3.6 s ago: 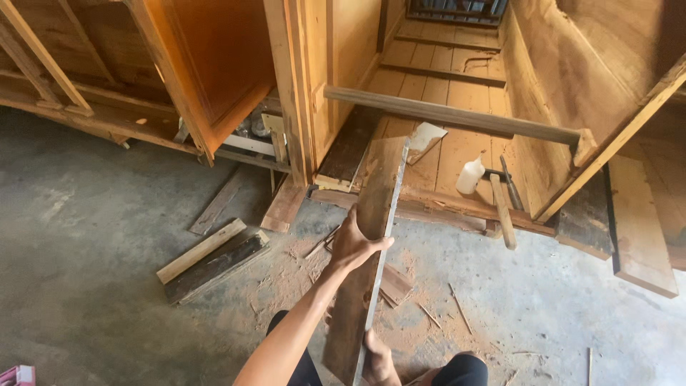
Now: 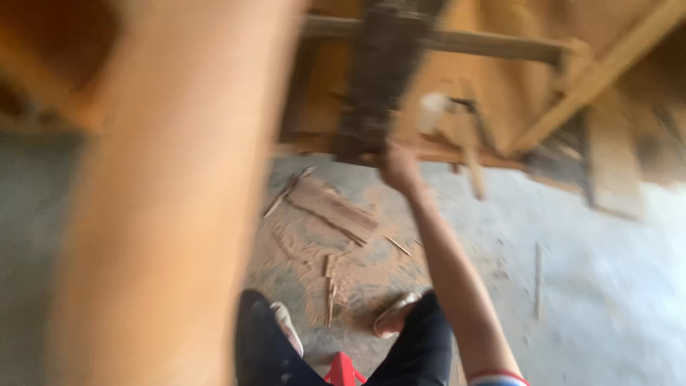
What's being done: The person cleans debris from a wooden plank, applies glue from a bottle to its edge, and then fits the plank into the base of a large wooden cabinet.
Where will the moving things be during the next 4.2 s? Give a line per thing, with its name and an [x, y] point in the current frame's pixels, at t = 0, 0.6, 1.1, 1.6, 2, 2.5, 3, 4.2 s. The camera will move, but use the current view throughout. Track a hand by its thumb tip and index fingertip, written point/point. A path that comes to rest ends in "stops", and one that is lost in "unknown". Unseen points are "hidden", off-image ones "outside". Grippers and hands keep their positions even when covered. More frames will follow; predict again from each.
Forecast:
weathered dark plank with pale underside: [390, 48] [397, 63] [408, 65] [412, 68] [403, 71] [404, 65] [403, 69] [419, 54]
right hand: [374, 164]/[378, 160] [373, 162]/[382, 143] [382, 159]/[394, 143] [384, 160]/[392, 146] [384, 159]/[393, 144] [381, 156]/[388, 139] [375, 158]/[386, 141] [381, 156]/[393, 144]

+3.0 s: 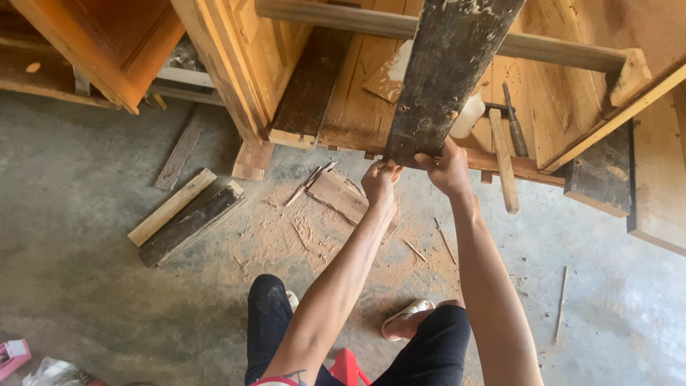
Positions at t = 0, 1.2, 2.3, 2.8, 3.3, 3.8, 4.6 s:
weathered dark plank with pale underside: [448, 64] [467, 50] [467, 18] [465, 10] [469, 11] [465, 27] [468, 27]
left hand: [397, 148]/[394, 151] [395, 148]/[396, 123] [426, 164]/[394, 138] [471, 62]/outside [480, 51]/outside [480, 50]/[435, 4] [485, 44]/outside
right hand: [408, 153]/[422, 137] [414, 152]/[428, 141] [413, 156]/[435, 118] [418, 152]/[435, 117] [409, 152]/[430, 125] [420, 154]/[430, 133] [418, 154]/[430, 128]

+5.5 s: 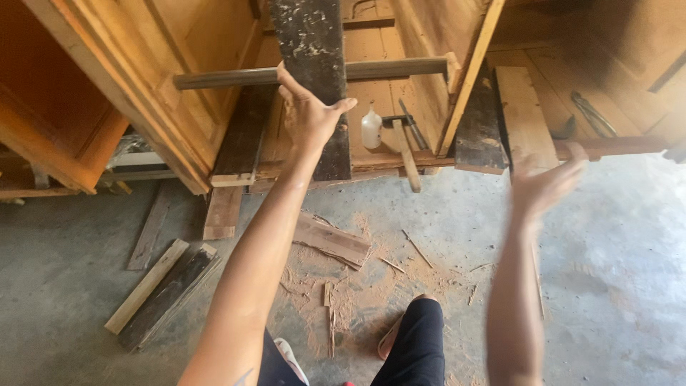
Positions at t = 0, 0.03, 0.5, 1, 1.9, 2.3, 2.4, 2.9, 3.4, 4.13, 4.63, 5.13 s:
weathered dark plank with pale underside: [317, 75] [317, 75] [311, 82] [274, 190] [256, 226] [254, 218] [243, 219] [221, 255] [193, 267] [185, 279] [176, 280] hidden
light wooden plank with brown underside: [525, 120] [525, 120] [545, 135] [426, 215] [318, 206] [304, 205] [277, 215] [162, 272] [143, 320] [107, 346] [108, 341] [224, 244]
left hand: [361, 99]/[278, 63] [361, 102]/[280, 65] [328, 96]/[289, 80] [265, 189]/[268, 179] [248, 216]/[250, 215] [249, 221]/[261, 207] [244, 225]/[253, 210] [211, 249]/[225, 224] [177, 274]/[193, 242] [151, 277]/[159, 246] [151, 276]/[155, 252] [209, 255]/[229, 236]
right hand: [526, 163]/[566, 147] [546, 155]/[589, 144] [539, 203]/[548, 194] [419, 360]/[437, 318] [355, 336]/[371, 292] [343, 362]/[364, 304] [333, 375]/[347, 322] [296, 372]/[282, 345] [305, 371]/[277, 351] outside/[265, 361] [298, 364]/[264, 356] [339, 336]/[341, 314]

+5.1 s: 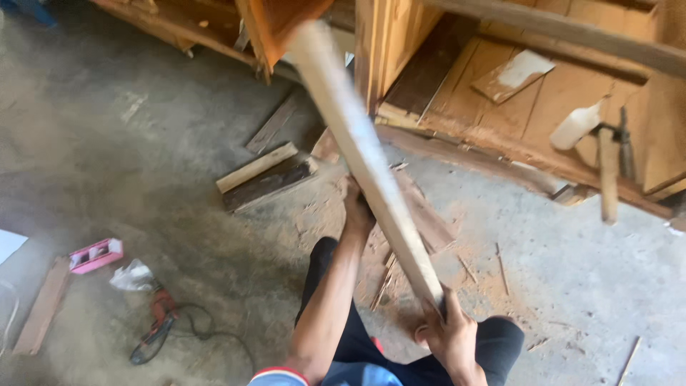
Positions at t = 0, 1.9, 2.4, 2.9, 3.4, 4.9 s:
weathered dark plank with pale underside: hidden [410, 198] [425, 223] [566, 197] [644, 344] [641, 286]
light wooden plank with brown underside: [370, 172] hidden outside stops
left hand: [346, 174]/[367, 166] [393, 177]/[394, 188] [401, 210]/[401, 220] [387, 201]/[392, 211] [485, 342]/[497, 328] outside/[632, 329]

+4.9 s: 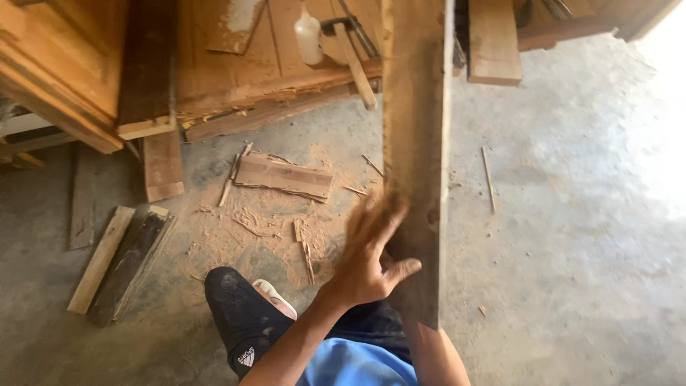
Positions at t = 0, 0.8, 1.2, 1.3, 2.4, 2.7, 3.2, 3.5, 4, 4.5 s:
weathered dark plank with pale underside: [416, 150] [458, 154] [464, 152] [473, 143] [441, 59] [441, 59] [441, 59] [441, 59] [441, 59] hidden
smooth dark brown plank with pale end: [148, 54] [148, 54] [148, 54] [148, 54] [148, 54] [148, 54] [167, 97] [178, 134] [176, 145] [186, 145]
left hand: [419, 270]/[407, 203] [467, 271]/[483, 222] [444, 297]/[452, 270] [418, 295]/[425, 268] [179, 214]/[155, 201] [131, 123]/[139, 139] [174, 174]/[177, 179] [204, 227]/[206, 231] [153, 257]/[217, 206] [184, 244]/[227, 207]
right hand: [416, 239]/[410, 213] [439, 232]/[425, 226] [438, 224]/[435, 236] [439, 214]/[440, 231] [464, 157]/[431, 146] [468, 118]/[439, 126] [301, 144]/[301, 146] [257, 81]/[265, 64] [266, 78]/[267, 76] [282, 78]/[288, 87]

